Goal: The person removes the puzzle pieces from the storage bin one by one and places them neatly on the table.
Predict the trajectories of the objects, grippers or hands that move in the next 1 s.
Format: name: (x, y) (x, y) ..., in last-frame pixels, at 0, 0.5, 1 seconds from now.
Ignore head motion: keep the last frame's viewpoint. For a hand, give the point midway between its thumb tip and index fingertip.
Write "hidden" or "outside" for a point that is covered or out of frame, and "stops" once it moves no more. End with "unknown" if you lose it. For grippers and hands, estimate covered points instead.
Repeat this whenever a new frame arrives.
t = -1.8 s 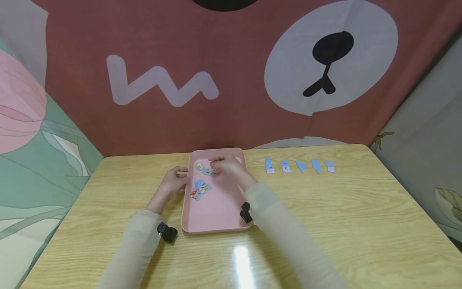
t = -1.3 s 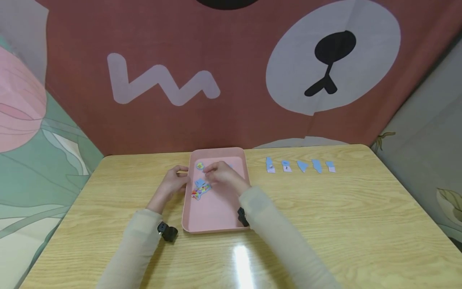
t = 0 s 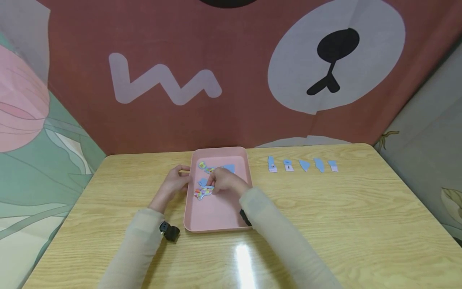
balloon-patterned puzzle piece: (204, 193) (205, 182) hidden
right hand: (212, 191) (213, 180) unknown

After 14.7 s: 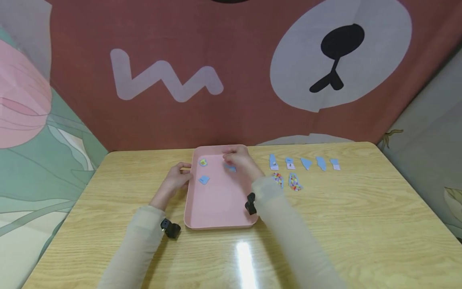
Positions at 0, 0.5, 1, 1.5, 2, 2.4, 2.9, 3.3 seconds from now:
blue triangular puzzle piece: (231, 168) (231, 168) (228, 167) (228, 170) (226, 173) (224, 174) (218, 164) (228, 155)
right hand: (225, 155) (228, 160) (229, 167) (228, 170) (224, 172) (222, 171) (220, 161) (231, 153)

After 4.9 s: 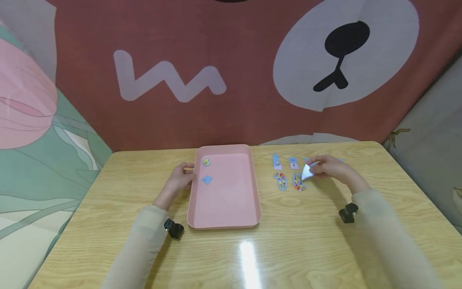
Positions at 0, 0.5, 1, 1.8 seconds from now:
blue triangular puzzle piece: (308, 172) (317, 179) stops
right hand: (310, 168) (320, 175) (322, 177) (316, 168)

